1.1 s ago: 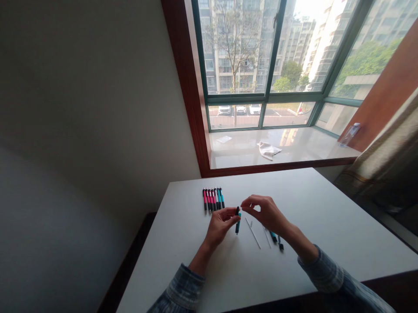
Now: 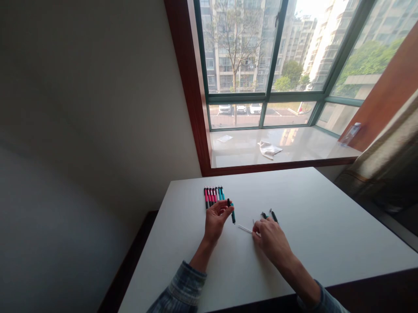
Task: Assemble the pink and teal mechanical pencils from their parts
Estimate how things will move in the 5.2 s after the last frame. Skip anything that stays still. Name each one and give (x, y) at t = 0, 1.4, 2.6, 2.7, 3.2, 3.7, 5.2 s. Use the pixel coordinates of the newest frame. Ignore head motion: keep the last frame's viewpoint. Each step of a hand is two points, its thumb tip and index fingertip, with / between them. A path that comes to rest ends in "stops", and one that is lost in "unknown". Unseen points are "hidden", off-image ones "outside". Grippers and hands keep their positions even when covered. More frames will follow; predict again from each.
teal pencil barrel: (233, 217) (236, 213) (242, 227) (242, 226) (243, 226) (243, 227) (231, 208)
black pencil grip: (229, 203) (233, 207) (244, 210) (244, 210) (245, 210) (247, 211) (256, 200)
thin white refill: (245, 230) (235, 206) (249, 204) (250, 204) (249, 207) hidden (245, 203)
small metal spring: (253, 221) (255, 219) (251, 199) (251, 199) (250, 204) hidden hidden
left hand: (235, 207)/(232, 202) (238, 210)/(236, 207) (250, 216)/(246, 212) (250, 217)/(246, 213) (250, 216)/(247, 212) (250, 217)/(247, 205) (238, 207)/(239, 206)
right hand: (256, 231)/(255, 236) (256, 221)/(251, 221) (254, 197)/(252, 190) (253, 197)/(251, 190) (251, 203)/(248, 197) (249, 214)/(244, 201) (253, 202)/(251, 200)

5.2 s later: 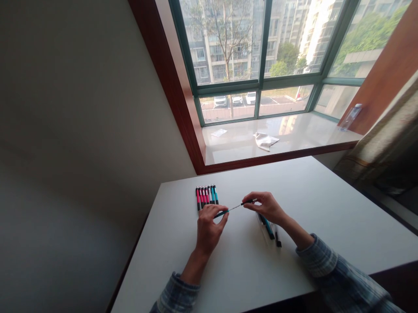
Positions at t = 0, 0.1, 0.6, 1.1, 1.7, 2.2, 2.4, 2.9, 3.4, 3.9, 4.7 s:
black pencil grip: (248, 203) (247, 203) (246, 205) (242, 211) (237, 212) (237, 213) (237, 213) (237, 213) (237, 213) (237, 213) (234, 216)
right hand: (244, 206)/(242, 203) (243, 206)/(242, 204) (242, 210)/(242, 205) (236, 217)/(237, 210) (239, 211)/(240, 213) (239, 213)/(242, 214) (240, 213)/(242, 213) (241, 212)/(242, 214) (242, 212)/(243, 214) (242, 212)/(244, 216) (246, 223)/(239, 219)

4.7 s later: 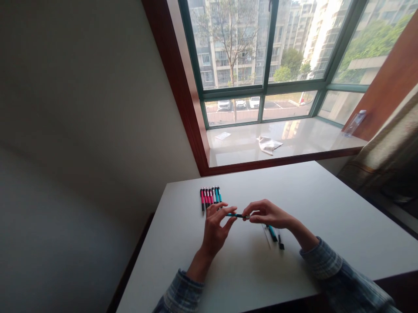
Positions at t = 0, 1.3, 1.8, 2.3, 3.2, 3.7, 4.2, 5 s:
teal pencil barrel: (231, 215) (221, 199) stops
black pencil grip: (240, 216) (222, 207) stops
black pencil grip: hidden (262, 221) (262, 221) (254, 213) (231, 217) stops
silver cone tip: hidden hidden hidden (258, 218) (254, 209) (238, 213) (239, 215) (239, 217)
left hand: (236, 217)/(236, 208) (216, 210)/(216, 202) (222, 211)/(222, 205) (233, 216)/(232, 207) (234, 217)/(235, 215) (235, 217)/(234, 214) (236, 218)/(236, 215) (238, 220)/(237, 218)
right hand: (251, 223)/(244, 219) (248, 207)/(242, 200) (266, 231)/(254, 211) (256, 222)/(247, 204) (253, 209)/(253, 209) (239, 213)/(238, 211) (239, 211)/(242, 219) (240, 217)/(244, 222)

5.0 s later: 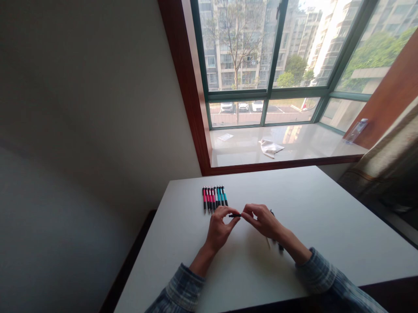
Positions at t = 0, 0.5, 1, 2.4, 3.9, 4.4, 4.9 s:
teal pencil barrel: (272, 234) (272, 234) (272, 234) (244, 226) (237, 228) (237, 227) (233, 225)
black pencil grip: (234, 216) (237, 212) (233, 207) (234, 211) (237, 213) (236, 213) (231, 210)
thin white refill: (268, 243) (268, 243) (268, 243) (268, 243) (268, 243) (268, 243) (256, 232)
right hand: (242, 214)/(246, 220) (238, 222)/(242, 228) (276, 241)/(261, 210) (267, 225)/(264, 220) (243, 211)/(241, 210) (246, 210)/(244, 207) (264, 234)/(263, 238)

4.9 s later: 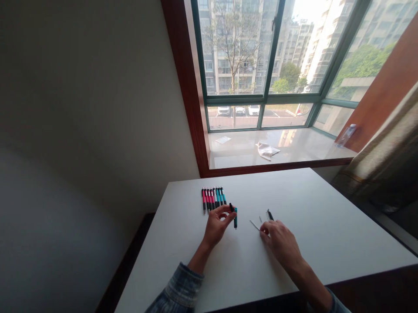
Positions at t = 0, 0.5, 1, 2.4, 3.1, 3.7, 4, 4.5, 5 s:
teal pencil barrel: (235, 218) (235, 217) (235, 219) (235, 219) (234, 218) (236, 191) (241, 207) (244, 212) (244, 211)
black pencil grip: (231, 208) (231, 207) (231, 207) (234, 210) (232, 209) (234, 187) (241, 193) (245, 197) (246, 196)
thin white refill: (255, 226) (254, 227) (249, 224) (241, 198) (237, 202) (245, 190) (248, 185) (253, 189) (253, 190)
small metal spring: (261, 219) (261, 219) (261, 219) (261, 219) (248, 213) (253, 194) (256, 186) (259, 174) (260, 177)
left hand: (238, 213)/(237, 210) (237, 212)/(236, 209) (238, 212)/(237, 209) (238, 214)/(237, 211) (236, 212)/(236, 210) (238, 191)/(237, 188) (247, 197)/(246, 196) (250, 201)/(250, 200) (251, 200)/(250, 200)
right hand: (263, 232)/(262, 235) (260, 227)/(251, 224) (259, 228)/(258, 228) (238, 199)/(235, 201) (245, 208)/(242, 208) (253, 186)/(252, 185) (258, 180)/(259, 180) (257, 183)/(256, 180) (256, 185)/(255, 182)

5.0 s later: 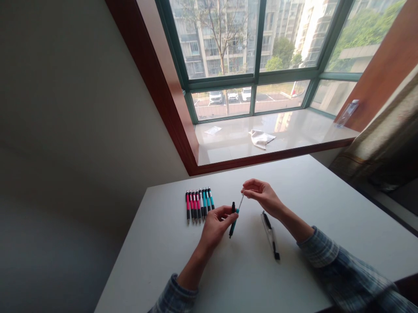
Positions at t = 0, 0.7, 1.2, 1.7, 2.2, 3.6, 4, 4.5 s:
teal pencil barrel: (233, 224) (234, 224) (235, 227) (216, 206) (218, 205) (226, 209) stops
black pencil grip: (233, 207) (234, 207) (238, 206) (248, 185) (245, 192) (238, 204) stops
thin white refill: (241, 202) (240, 204) (235, 200) (230, 197) (231, 199) hidden hidden hidden
left hand: (240, 214)/(239, 211) (240, 214)/(241, 211) (244, 215)/(244, 212) (221, 204)/(223, 202) (222, 205)/(225, 203) (230, 209)/(233, 208) stops
right hand: (244, 193)/(244, 187) (242, 199)/(240, 191) (239, 207)/(239, 204) (248, 188)/(243, 183) (246, 194)/(244, 192) (241, 199)/(243, 207) (241, 202)/(242, 206) (241, 199)/(247, 213)

